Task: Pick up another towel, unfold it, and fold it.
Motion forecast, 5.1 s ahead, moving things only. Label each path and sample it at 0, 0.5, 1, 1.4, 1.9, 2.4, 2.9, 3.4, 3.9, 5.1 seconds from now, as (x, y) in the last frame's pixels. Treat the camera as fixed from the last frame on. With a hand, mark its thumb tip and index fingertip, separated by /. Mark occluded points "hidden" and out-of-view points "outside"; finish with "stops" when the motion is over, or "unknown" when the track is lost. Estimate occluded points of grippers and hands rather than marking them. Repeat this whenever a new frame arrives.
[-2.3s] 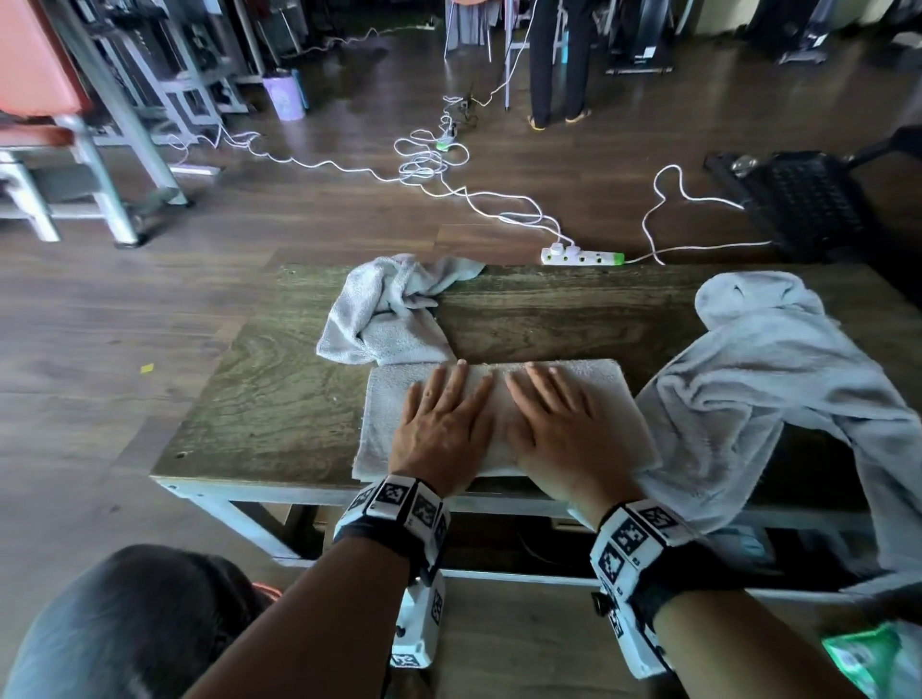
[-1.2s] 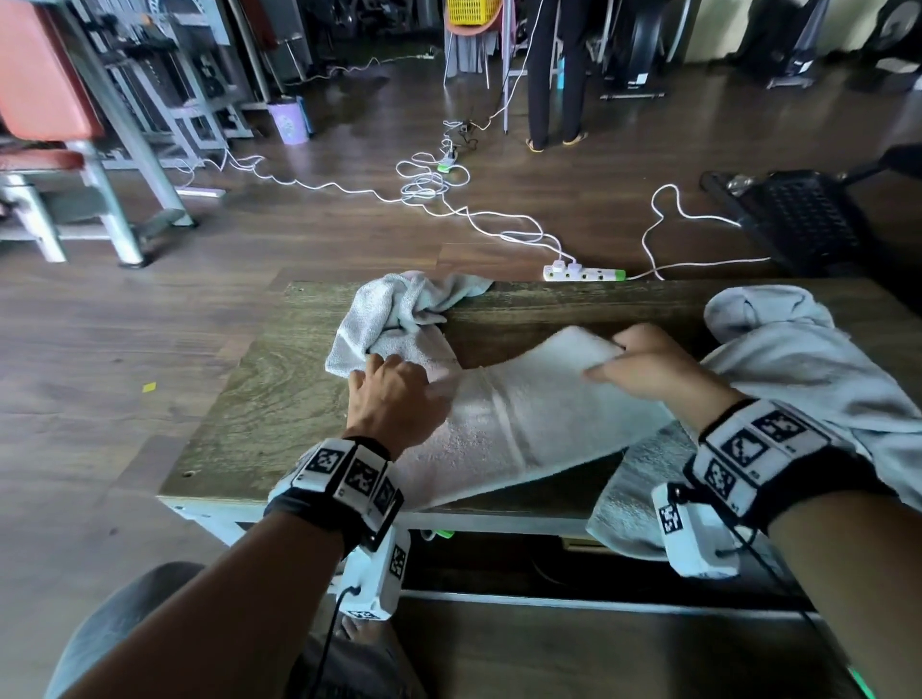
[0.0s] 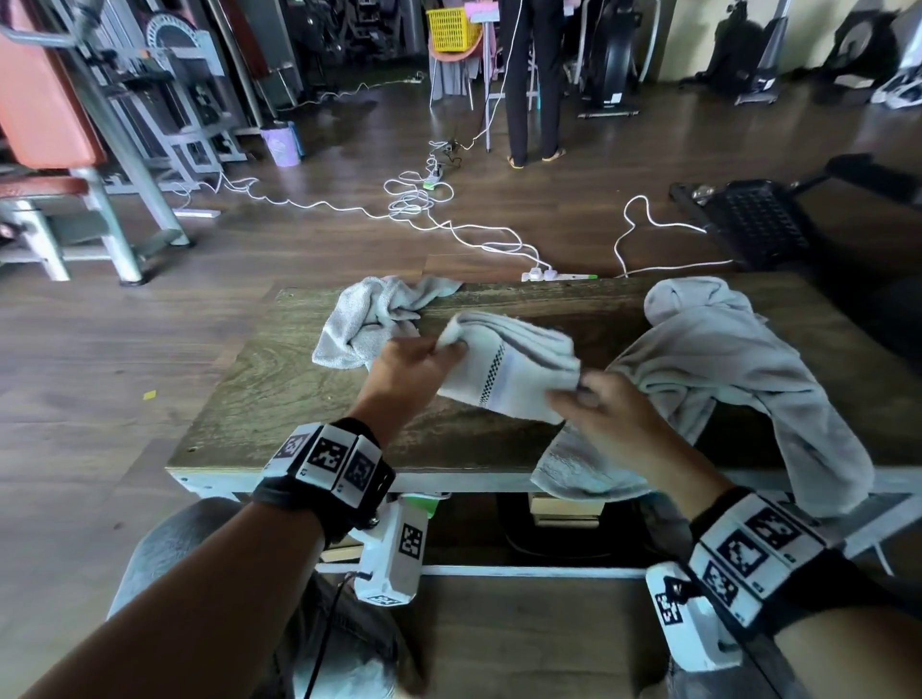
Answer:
small white towel with checkered stripe: (507, 368) (496, 402) (497, 381) (492, 389) (491, 390) (469, 399) (481, 397) (478, 390) (478, 401) (462, 405)
left hand: (463, 346)/(465, 352) (457, 360)/(445, 401) (454, 327)/(456, 340) (461, 333)/(444, 362) (459, 352)/(456, 335) (539, 409)/(510, 397) (515, 371)/(494, 385) (528, 432)/(516, 395) (452, 446)/(462, 409) (423, 441)/(403, 418)
right hand: (545, 393)/(542, 400) (537, 386)/(548, 407) (540, 349)/(547, 358) (531, 358)/(536, 365) (519, 368)/(533, 364) (538, 382)/(527, 386) (538, 376)/(538, 368) (548, 401)/(538, 381) (533, 413)/(528, 407) (508, 448)/(512, 437)

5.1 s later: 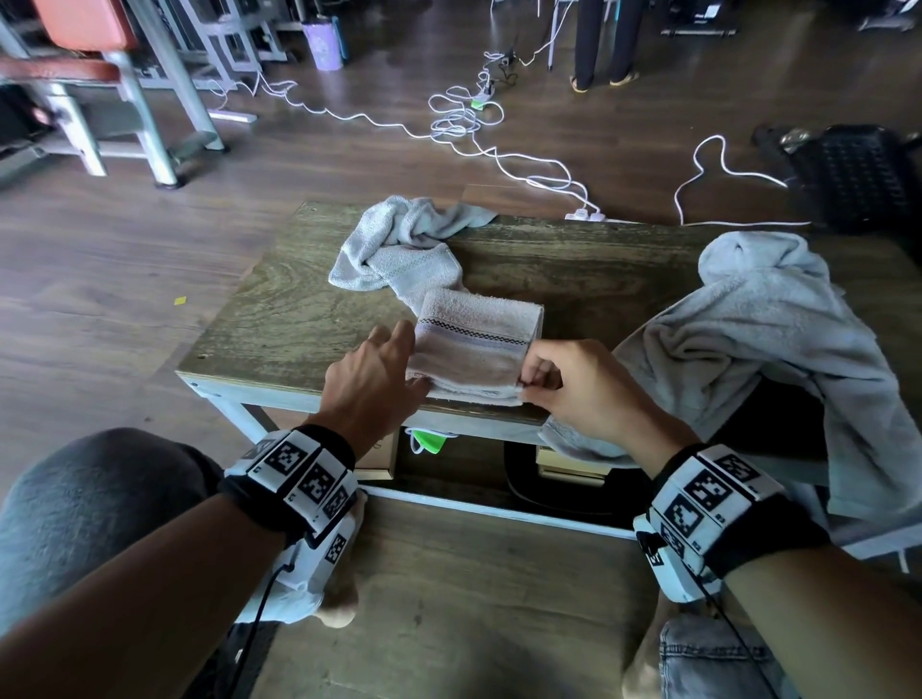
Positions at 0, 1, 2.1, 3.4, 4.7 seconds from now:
small white towel with checkered stripe: (475, 346) (486, 343) (494, 345) (481, 346) (479, 349)
left hand: (430, 379)/(412, 352) (508, 338)/(487, 351) (481, 347)/(498, 316) (469, 338)/(463, 297) (465, 335)/(434, 325)
right hand: (519, 397)/(525, 387) (543, 387)/(523, 366) (520, 360)/(511, 324) (481, 354)/(515, 308) (494, 359)/(525, 318)

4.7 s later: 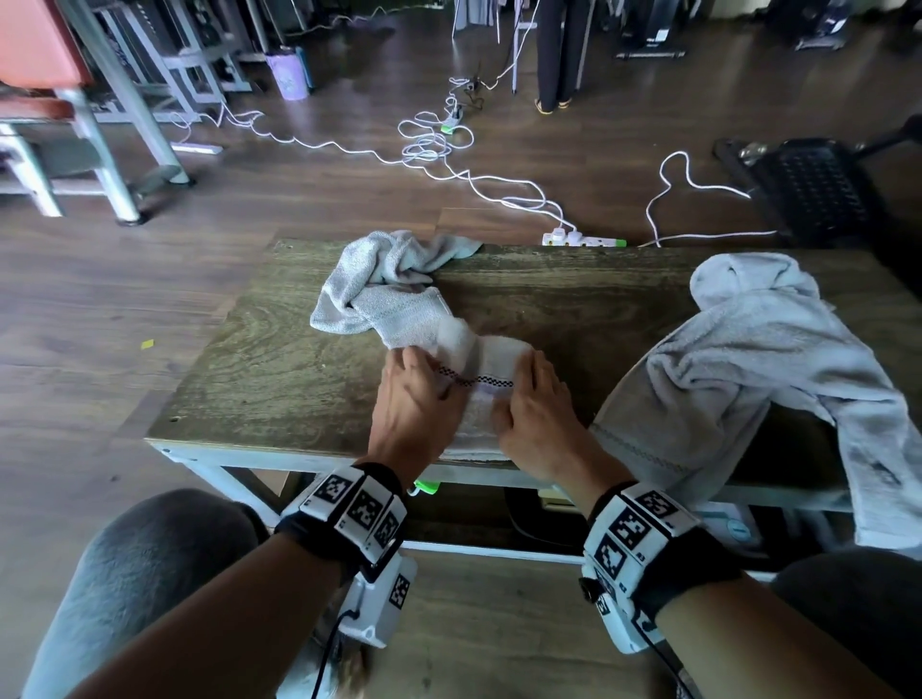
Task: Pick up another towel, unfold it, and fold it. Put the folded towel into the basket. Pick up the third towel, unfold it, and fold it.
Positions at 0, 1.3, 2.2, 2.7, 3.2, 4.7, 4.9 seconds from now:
small white towel with checkered stripe: (478, 392) outside (153, 669) (168, 675) (157, 675) hidden hidden
left hand: (463, 379)/(430, 371) outside outside/(155, 698) outside outside (422, 362)/(416, 367) (448, 379)/(443, 377)
right hand: (495, 401)/(523, 354) outside (189, 622)/(168, 634) (208, 644)/(191, 638) (162, 664)/(167, 653) (480, 344)/(475, 352) (486, 357)/(483, 364)

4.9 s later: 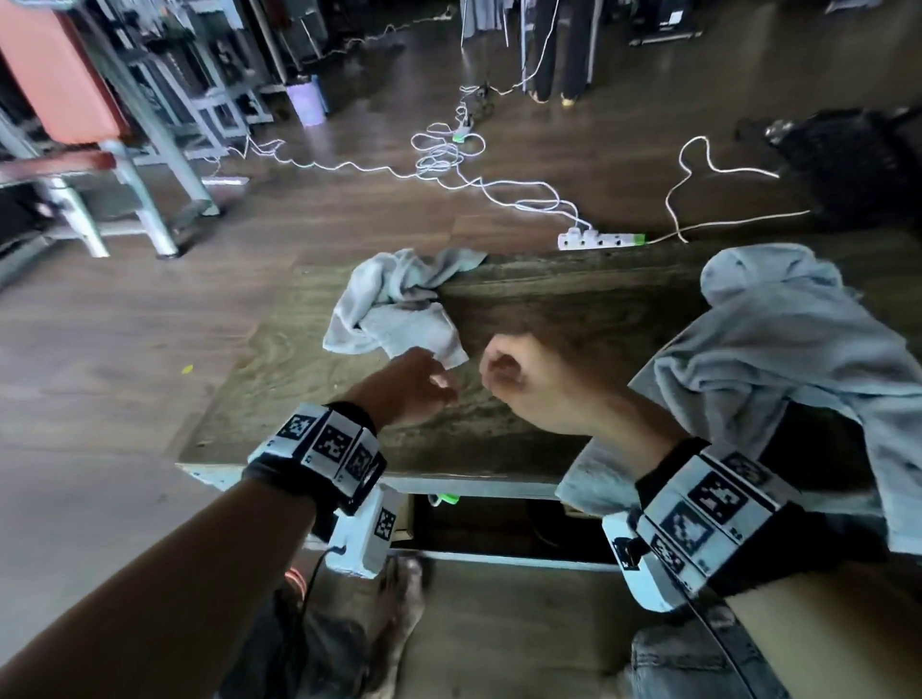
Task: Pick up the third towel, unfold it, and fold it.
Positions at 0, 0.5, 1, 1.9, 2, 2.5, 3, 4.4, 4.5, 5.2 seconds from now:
small white towel with checkered stripe: (395, 303) (392, 303) (435, 318) (502, 344) (503, 346) (487, 359) (487, 351) (495, 387) (493, 389) (486, 170)
left hand: (452, 394)/(449, 391) (426, 363)/(424, 365) (497, 344)/(493, 329) (442, 345)/(405, 365) (441, 338)/(414, 359) (409, 338)/(404, 346) (386, 323)/(381, 344) (480, 406)/(485, 412) (477, 404)/(479, 411) (361, 131)/(369, 140)
right hand: (482, 373)/(479, 380) (458, 372)/(463, 373) (504, 338)/(502, 320) (625, 266)/(620, 275) (594, 287)/(592, 295) (583, 308)/(573, 318) (599, 296)/(591, 304) (510, 403)/(507, 405) (510, 389)/(508, 397) (574, 76)/(574, 80)

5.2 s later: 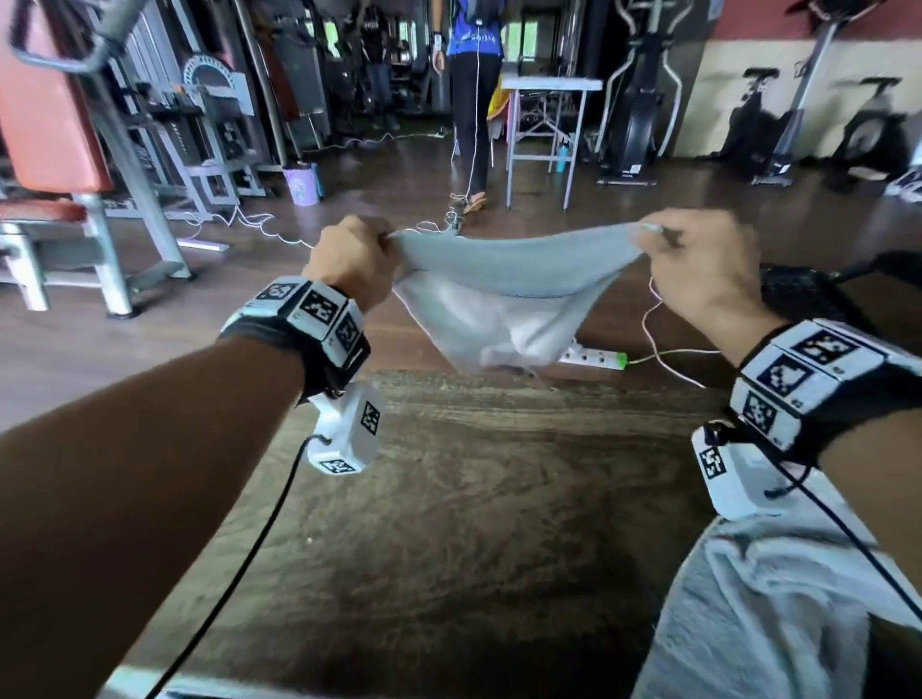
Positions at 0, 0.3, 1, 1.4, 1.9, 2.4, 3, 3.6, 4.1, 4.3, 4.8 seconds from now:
small white towel with checkered stripe: (511, 295) (521, 319) (517, 344) (538, 479) outside (512, 599) (502, 534) (495, 539) (535, 608) (534, 605) (533, 594)
left hand: (393, 248)/(397, 255) (399, 276)/(417, 268) (363, 298)/(368, 313) (334, 449)/(310, 473) (269, 658)/(264, 695) (345, 437)/(335, 466) (394, 404)/(381, 413) (432, 429)/(430, 403) (582, 546)/(570, 530) (577, 530)/(573, 527) (550, 514)/(556, 510)
right hand: (633, 231)/(628, 233) (641, 257)/(631, 262) (679, 313)/(667, 315) (720, 480)/(713, 492) (795, 697)/outside (669, 451)/(668, 467) (589, 415)/(594, 422) (564, 450)/(568, 448) (587, 552)/(591, 510) (575, 533)/(573, 500) (575, 513)/(572, 484)

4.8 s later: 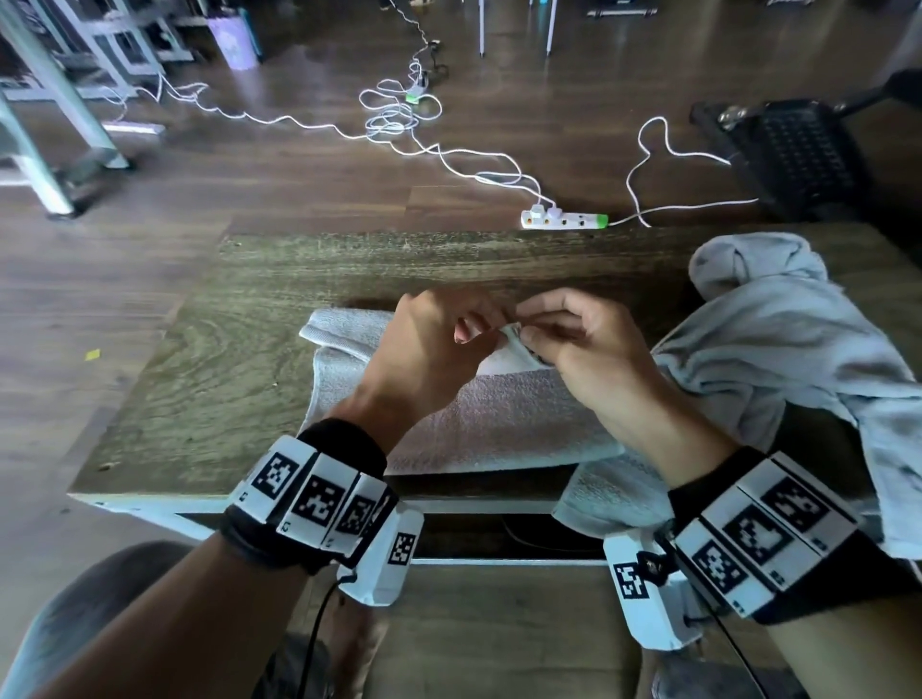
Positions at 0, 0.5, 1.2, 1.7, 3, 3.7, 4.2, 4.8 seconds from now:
small white towel with checkered stripe: (483, 404) (478, 395) (464, 397) (471, 401) (477, 400) (483, 401) (494, 362) (514, 340)
left hand: (498, 335)/(502, 331) (490, 324)/(487, 319) (472, 318)/(472, 314) (475, 325)/(476, 321) (480, 325)/(480, 325) (501, 348)/(490, 356) (353, 293)/(342, 311) (280, 236)/(282, 219)
right hand: (522, 333)/(518, 307) (511, 311)/(520, 293) (497, 307)/(499, 294) (504, 312)/(503, 298) (496, 315)/(495, 302) (529, 307)/(516, 292) (708, 176)/(743, 142) (809, 81)/(855, 37)

